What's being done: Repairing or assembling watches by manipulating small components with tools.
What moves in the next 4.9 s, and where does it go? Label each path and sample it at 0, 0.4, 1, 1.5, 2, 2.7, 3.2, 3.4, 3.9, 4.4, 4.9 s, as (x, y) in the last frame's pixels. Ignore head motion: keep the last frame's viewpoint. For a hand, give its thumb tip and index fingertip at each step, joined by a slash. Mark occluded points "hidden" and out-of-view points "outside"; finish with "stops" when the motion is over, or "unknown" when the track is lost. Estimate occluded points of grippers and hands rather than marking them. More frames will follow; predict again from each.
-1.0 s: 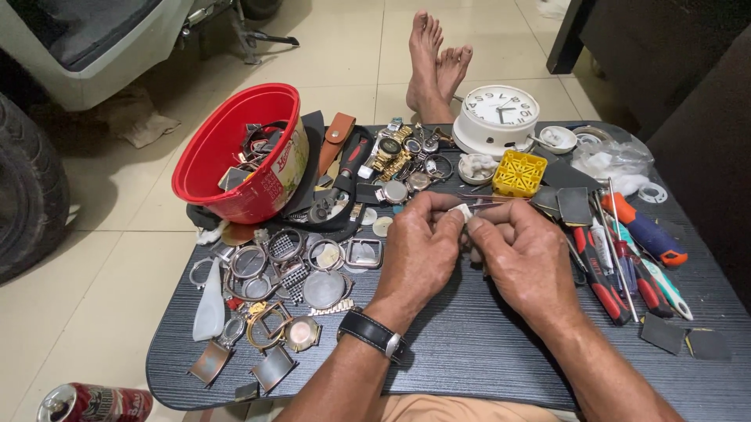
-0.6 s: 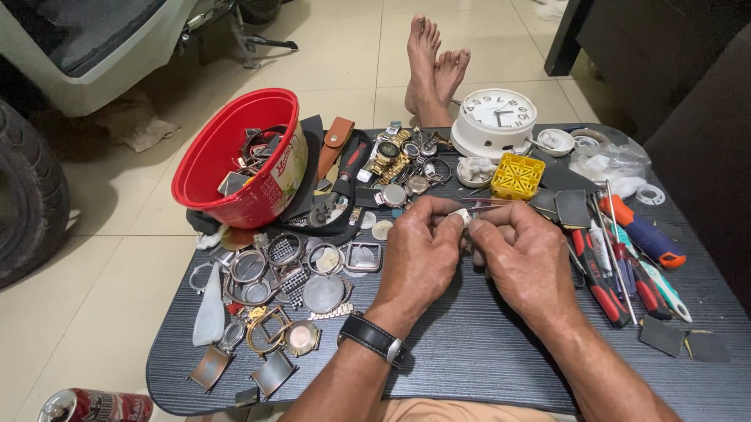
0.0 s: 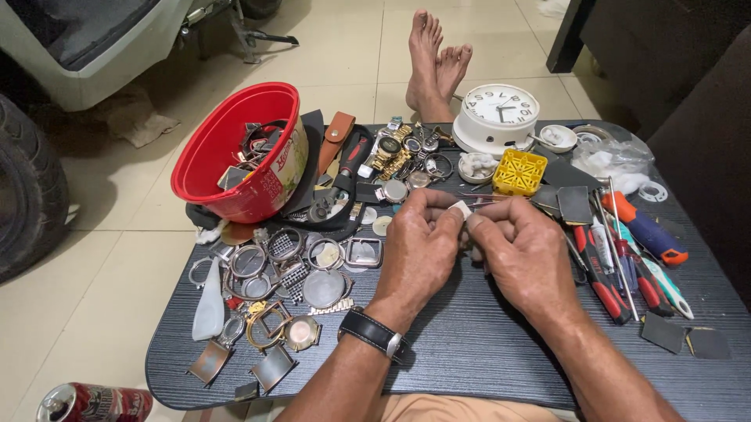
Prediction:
left hand: (453, 213)/(452, 197) (451, 214)/(457, 202) (446, 211)/(456, 203) (443, 208)/(453, 203) (448, 208)/(456, 203) (446, 209)/(454, 203) (451, 214)/(461, 208) (453, 216)/(460, 210) (444, 212)/(452, 199) (449, 212)/(455, 203) (445, 209)/(446, 193)

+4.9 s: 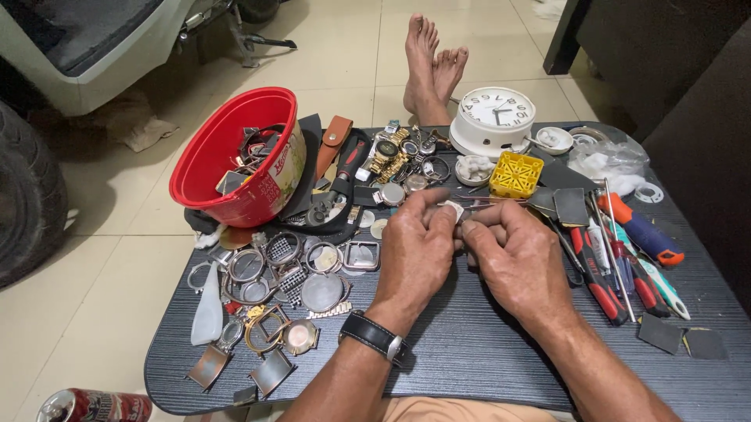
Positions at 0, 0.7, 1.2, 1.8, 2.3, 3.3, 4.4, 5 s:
left hand: (443, 212)/(444, 196) (445, 210)/(453, 204) (445, 211)/(452, 208) (445, 212)/(457, 208) (450, 214)/(464, 212) (439, 210)/(453, 205) stops
right hand: (463, 230)/(461, 228) (468, 221)/(466, 218) (467, 224)/(464, 221) (471, 221)/(469, 218) (469, 221)/(468, 218) (471, 225)/(467, 224) (470, 227)/(467, 224) (497, 218)/(492, 207)

